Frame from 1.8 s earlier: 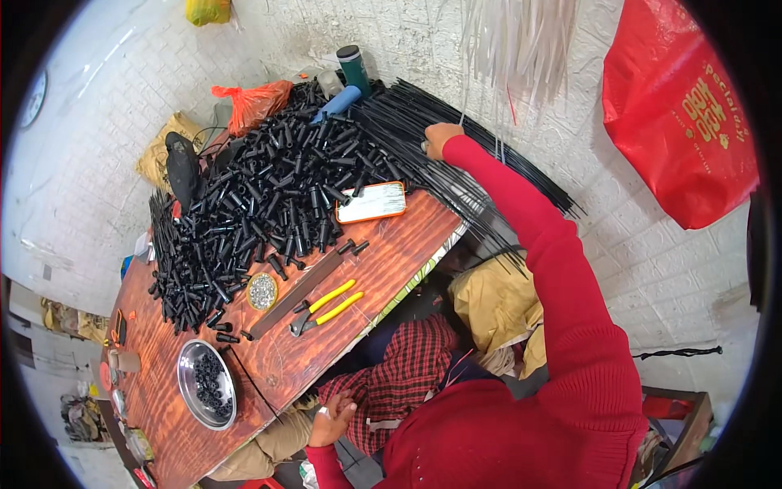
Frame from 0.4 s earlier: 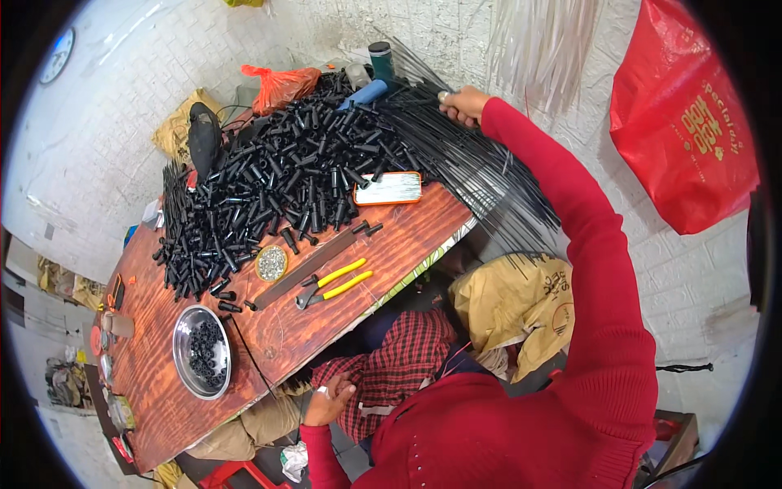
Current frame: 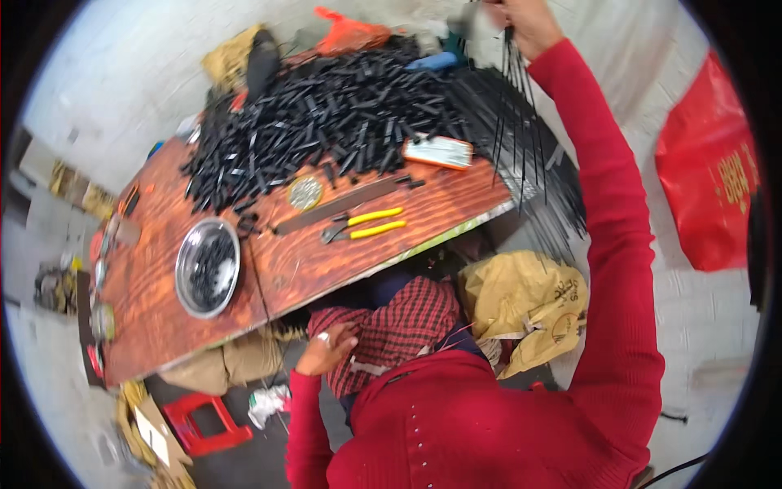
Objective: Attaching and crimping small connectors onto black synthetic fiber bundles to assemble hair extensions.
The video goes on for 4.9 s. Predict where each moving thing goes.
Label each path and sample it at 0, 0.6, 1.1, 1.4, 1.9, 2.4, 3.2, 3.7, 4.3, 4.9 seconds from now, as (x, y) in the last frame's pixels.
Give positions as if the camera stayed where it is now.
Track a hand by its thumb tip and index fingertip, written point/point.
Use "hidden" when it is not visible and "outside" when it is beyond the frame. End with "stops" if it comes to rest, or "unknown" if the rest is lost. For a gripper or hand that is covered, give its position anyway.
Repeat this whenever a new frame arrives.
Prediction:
bundle of thin black rods: (511, 43) (395, 77) (369, 239) (373, 233) (316, 244) (301, 265) (299, 268) (285, 265) (257, 273) (265, 259)
left hand: (355, 340)/(353, 324) (359, 359)/(359, 338) (398, 426)/(415, 402) (383, 435)/(398, 413) (362, 313)/(391, 297) (308, 293)/(334, 277) (297, 295)/(320, 276) (270, 298)/(292, 283) (278, 292)/(281, 278) (256, 265)/(276, 238)
right hand: outside (377, 87)/(369, 103) (372, 249)/(378, 276) (363, 228)/(358, 244) (300, 233)/(291, 247) (283, 247)/(276, 261) (283, 248)/(275, 260) (280, 224)/(281, 241) (239, 249)/(251, 273) (498, 163)/(502, 162)

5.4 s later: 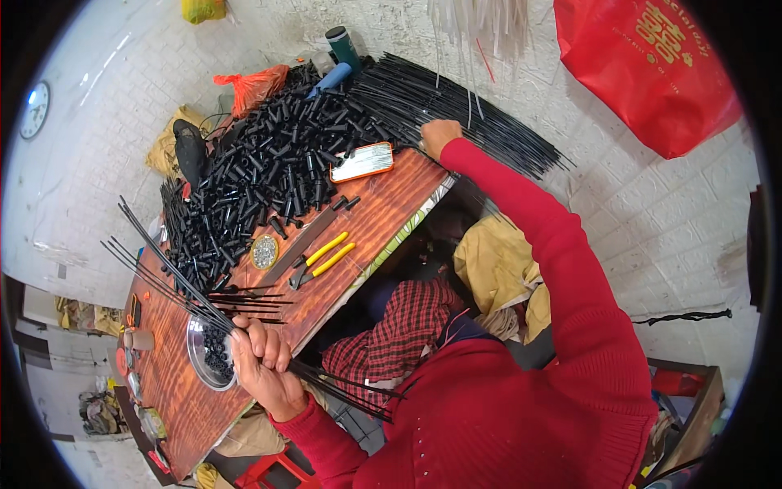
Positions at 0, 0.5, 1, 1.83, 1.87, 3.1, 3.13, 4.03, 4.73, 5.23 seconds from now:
bundle of thin black rods: (232, 330) (230, 332) (254, 342) (286, 336) (286, 337) (336, 346) (336, 343) (339, 310) (356, 242) (372, 236)
thin black rod: hidden (435, 125) (334, 152) hidden hidden hidden hidden hidden hidden hidden
left hand: (230, 333)/(240, 320) (233, 337)/(241, 325) (252, 339)/(262, 322) (304, 343)/(297, 308) (305, 344)/(298, 308) (361, 352)/(356, 329) (361, 351)/(360, 335) (365, 347)/(360, 327) (254, 263)/(250, 262) (251, 263)/(251, 269)
right hand: (423, 144)/(430, 140) (418, 113)/(423, 121) (369, 166)/(371, 179) (316, 334)/(317, 337) (316, 335)/(318, 341) (336, 355)/(348, 369) (334, 354)/(344, 369) (338, 335)/(351, 346) (368, 259)/(375, 280) (386, 250)/(384, 268)

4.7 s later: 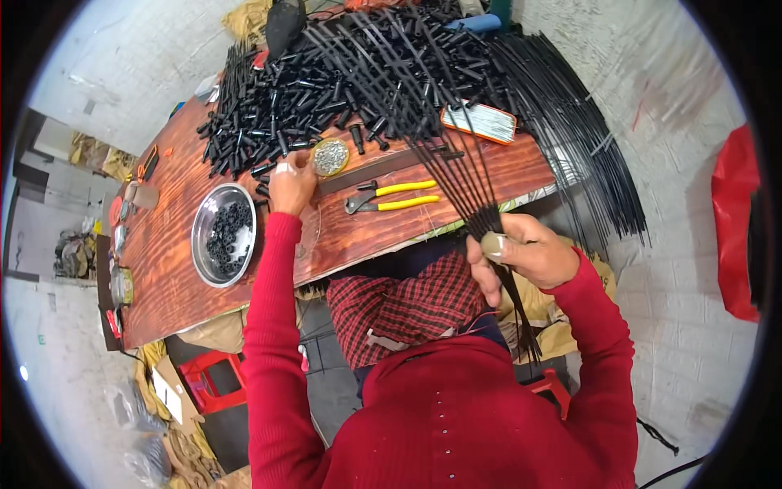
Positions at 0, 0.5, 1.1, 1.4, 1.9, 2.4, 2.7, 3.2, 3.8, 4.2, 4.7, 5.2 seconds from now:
bundle of thin black rods: (479, 214) (487, 211) (561, 204) (567, 206) (552, 207) (541, 202) (535, 201) (522, 199) (502, 197) (469, 196) (340, 211) (327, 195)
small round tin of metal rivets: (329, 158) (316, 154) (464, 168) (477, 162) stops
flat brown metal file: (373, 170) (373, 170) (373, 170) (373, 170) (373, 170) (363, 173) (356, 179) (341, 189) (316, 194) stops
black plastic tube connector: (358, 139) (358, 139) (358, 139) (358, 139) (358, 139) (358, 139) (358, 139) (358, 139) (329, 150) (352, 133) (347, 141) (342, 150)
left hand: (308, 164)/(303, 160) (302, 162)/(297, 167) (438, 160)/(430, 157) (455, 156)/(447, 152) (434, 141)/(432, 137) (408, 159)/(398, 144) (387, 170)/(377, 158) (379, 173)/(366, 163) (347, 170)/(334, 163) (342, 142)/(336, 121) (360, 248)/(362, 219) (314, 186)/(321, 177)
right hand: (491, 242)/(474, 262) (497, 235)/(480, 251) (570, 225)/(546, 235) (576, 230)/(552, 239) (561, 228)/(539, 239) (549, 222)/(527, 232) (542, 220)/(522, 229) (525, 217)/(509, 226) (505, 222)/(493, 228) (473, 217)/(463, 227) (334, 233)/(332, 252) (320, 206)/(312, 217)

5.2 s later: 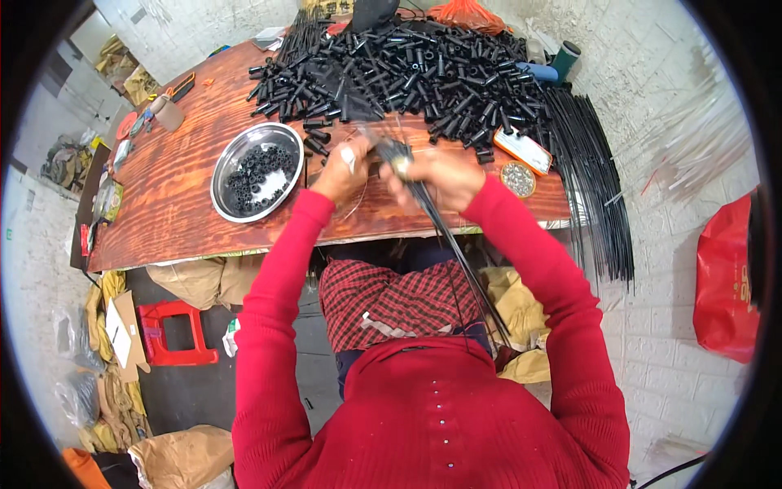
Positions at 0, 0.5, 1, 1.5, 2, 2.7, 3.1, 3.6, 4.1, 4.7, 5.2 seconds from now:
bundle of thin black rods: (397, 159) (382, 180) (371, 205) (357, 201) (353, 220) (357, 217) (350, 232) (361, 211) (363, 213) (373, 201) (373, 213)
black plastic tube connector: (405, 131) (401, 137) (401, 137) (401, 137) (401, 137) (401, 137) (401, 137) (401, 137) (384, 145) (413, 125) (413, 125)
left hand: (380, 149)/(391, 143) (360, 142)/(375, 136) (372, 173)/(389, 166) (366, 157)/(381, 143) (367, 184)/(386, 163) (382, 245)/(382, 200) (384, 250)/(391, 206) (388, 237)/(392, 188) (390, 238)/(392, 191) (390, 240)/(398, 195) (391, 243)/(397, 199)
right hand: (397, 163)/(382, 172) (393, 196)/(383, 210) (385, 258)/(379, 263) (386, 255)/(384, 258) (383, 262)/(382, 260) (387, 267)/(387, 265) (385, 271)/(382, 268) (412, 279)/(407, 274) (383, 148)/(377, 146) (399, 207)/(375, 189) (372, 237)/(370, 222)

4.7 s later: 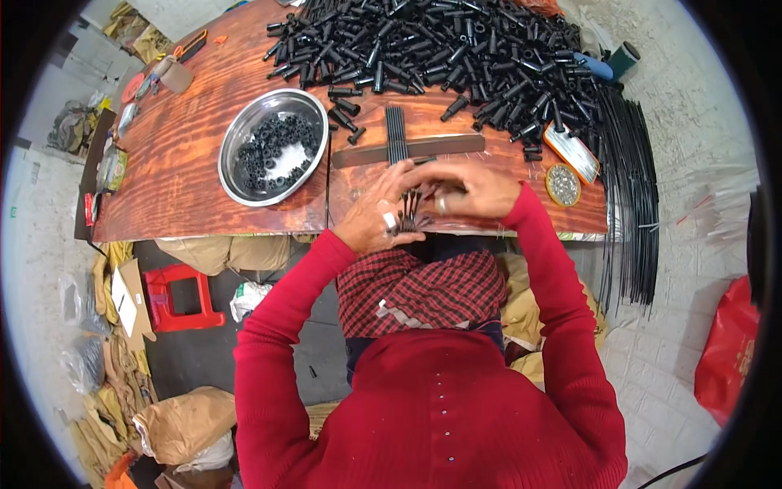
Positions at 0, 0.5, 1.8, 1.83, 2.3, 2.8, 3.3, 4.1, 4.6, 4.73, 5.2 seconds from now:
bundle of thin black rods: (403, 196) (403, 209) (421, 209) (423, 209) (419, 203) (418, 207) (414, 199) (409, 201) (416, 206) (416, 204) (418, 194)
thin metal pin: hidden hidden hidden hidden hidden hidden (538, 129) (479, 165) (537, 153) (547, 152) (572, 147)
left hand: (418, 237)/(432, 189) (417, 239)/(429, 192) (400, 200)/(410, 183) (401, 199)/(410, 182) (395, 193)/(404, 173) (398, 194)/(406, 173) (411, 192)/(419, 178) (413, 198)/(423, 175) (402, 193)/(411, 173) stops
right hand: (434, 208)/(408, 185) (401, 241)/(399, 223) (458, 210)/(454, 195) (476, 198)/(474, 185) (567, 150)/(565, 144) (569, 147)/(568, 144) (561, 147)/(559, 141) (526, 181)/(516, 165) (576, 157)/(573, 149) (578, 156)/(575, 147) (576, 148)/(576, 143)

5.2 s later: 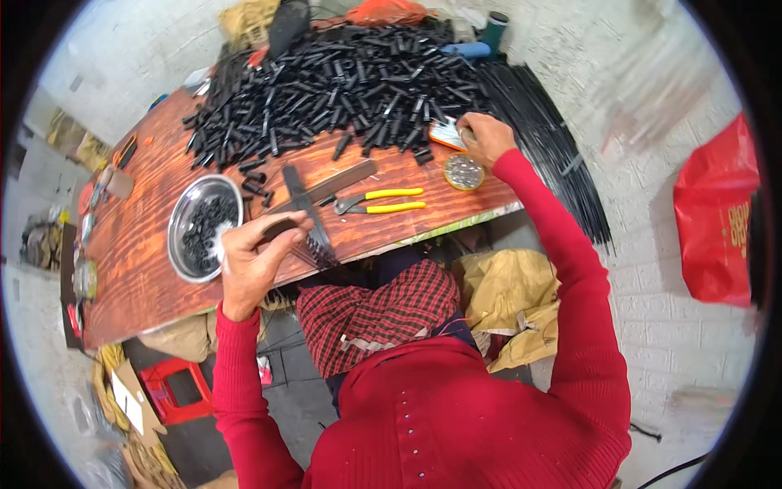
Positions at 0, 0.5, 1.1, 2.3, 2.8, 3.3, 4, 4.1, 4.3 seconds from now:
thin metal pin: (462, 132) (339, 216) (336, 214) (344, 215) (336, 213) (331, 224) (325, 216) stops
right hand: (465, 130)/(465, 127) (388, 209)/(364, 202) (380, 208)/(361, 201) (384, 209)/(358, 203) (376, 199)/(353, 197) (375, 207)/(347, 209) (357, 207)/(339, 200) stops

